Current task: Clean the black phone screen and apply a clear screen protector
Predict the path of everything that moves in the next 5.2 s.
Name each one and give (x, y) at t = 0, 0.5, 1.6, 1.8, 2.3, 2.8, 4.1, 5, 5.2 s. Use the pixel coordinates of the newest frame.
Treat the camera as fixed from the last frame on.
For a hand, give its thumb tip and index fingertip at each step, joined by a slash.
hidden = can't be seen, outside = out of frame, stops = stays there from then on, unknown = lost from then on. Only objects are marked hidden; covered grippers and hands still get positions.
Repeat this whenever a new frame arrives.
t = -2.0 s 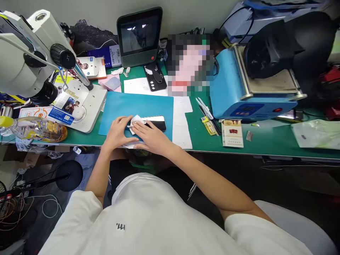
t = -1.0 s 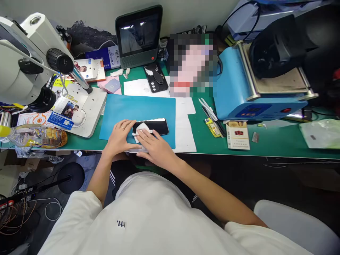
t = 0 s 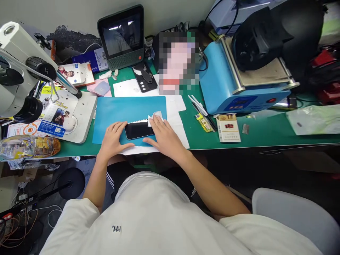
white cleaning wipe: (155, 118) (155, 118) (155, 126) (141, 123) (153, 131) (155, 133) (144, 129) stops
left hand: (136, 145)/(129, 122) (132, 139)/(128, 121) stops
right hand: (142, 140)/(149, 121) (143, 139)/(150, 119) (142, 147)/(147, 126) (128, 146)/(134, 126) (143, 151)/(146, 131) (143, 157)/(146, 135) (138, 144)/(137, 126) stops

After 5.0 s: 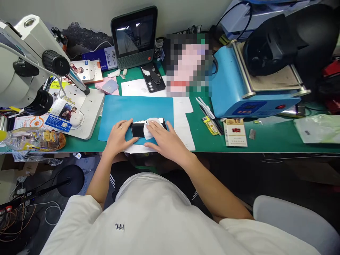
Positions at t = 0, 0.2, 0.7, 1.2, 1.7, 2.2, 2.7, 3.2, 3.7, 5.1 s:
white cleaning wipe: (152, 127) (153, 128) (141, 124) (145, 124) (143, 126) (138, 127) (139, 127) (142, 132) stops
right hand: (144, 143)/(144, 125) (144, 143)/(144, 125) (135, 139)/(134, 124) (137, 138)/(137, 124) (138, 139)/(137, 125) (135, 140)/(133, 126) (136, 140)/(134, 126) (141, 148)/(135, 135) (143, 147)/(137, 135) (145, 150)/(138, 138)

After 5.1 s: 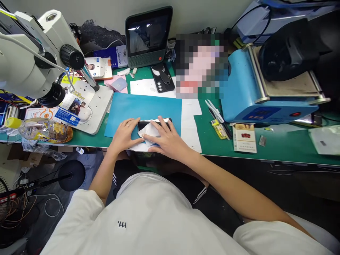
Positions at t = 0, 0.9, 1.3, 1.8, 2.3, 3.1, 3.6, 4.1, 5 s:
white cleaning wipe: (150, 132) (169, 129) (169, 123) (166, 122) (162, 124) (164, 127) (164, 126) (161, 129) (164, 127)
right hand: (150, 148)/(144, 135) (163, 144)/(166, 129) (161, 136)/(166, 122) (156, 136)/(161, 120) (153, 136)/(159, 121) (157, 142)/(159, 122) (156, 143)/(157, 125) (156, 141)/(155, 128) (164, 135)/(158, 127)

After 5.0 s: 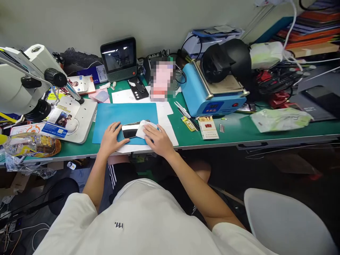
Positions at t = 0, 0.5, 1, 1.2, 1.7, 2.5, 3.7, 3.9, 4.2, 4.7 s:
white cleaning wipe: (145, 129) (127, 131) (129, 132) (142, 130) (132, 125) (142, 123) (126, 128) (125, 132) (144, 129) (126, 126)
left hand: (129, 138)/(124, 124) (129, 140)/(124, 125) (125, 137)/(124, 125) (128, 139)/(124, 125) (129, 141)/(124, 125) (130, 142)/(124, 125) (123, 135)/(122, 122) (123, 135)/(121, 122) (129, 138)/(124, 124) (119, 138)/(120, 120)
right hand: (146, 136)/(141, 130) (124, 145)/(123, 132) (126, 152)/(124, 133) (139, 147)/(137, 130) (121, 146)/(127, 124) (135, 139)/(139, 122) (119, 153)/(122, 129) (120, 158)/(120, 134) (138, 149)/(140, 128) (123, 144)/(120, 127)

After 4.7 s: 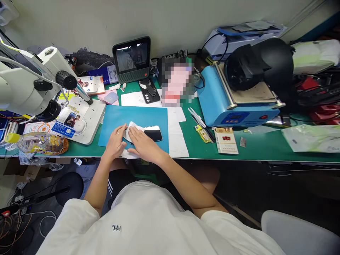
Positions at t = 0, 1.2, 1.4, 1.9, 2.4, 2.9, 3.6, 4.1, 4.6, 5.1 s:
white cleaning wipe: (133, 131) (154, 120) stops
left hand: (125, 145)/(127, 124) (135, 145)/(131, 129) (135, 145)/(131, 130) (135, 145)/(131, 130) (135, 144)/(131, 129) (135, 145)/(131, 129) (134, 144)/(131, 128) (135, 145)/(132, 128) (136, 145)/(134, 128) (130, 141)/(124, 123)
right hand: (128, 149)/(127, 131) (134, 133)/(127, 132) (133, 134)/(127, 133) (132, 133)/(128, 132) (131, 133)/(127, 132) (130, 132)/(127, 132) (128, 132)/(125, 132) (134, 133)/(129, 128) (154, 144)/(154, 125) (148, 128)/(145, 122)

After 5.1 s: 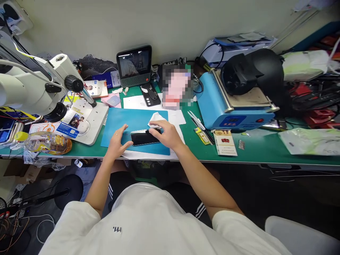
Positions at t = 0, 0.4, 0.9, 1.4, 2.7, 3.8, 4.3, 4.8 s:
white cleaning wipe: (157, 118) (157, 118) (155, 120) (159, 128) (158, 128) (155, 130) (151, 133) (157, 131)
clear screen protector: (144, 132) (135, 126) (136, 122) stops
left hand: (132, 141)/(127, 124) (130, 138)/(120, 121) (132, 139)/(130, 138) (135, 144)/(132, 131) stops
right hand: (150, 128)/(147, 124) (146, 110)/(147, 105) (157, 122)/(156, 121) (167, 126)/(164, 128) (144, 152)/(149, 131) (142, 151)/(145, 133) (144, 150)/(143, 136) (146, 149)/(145, 133)

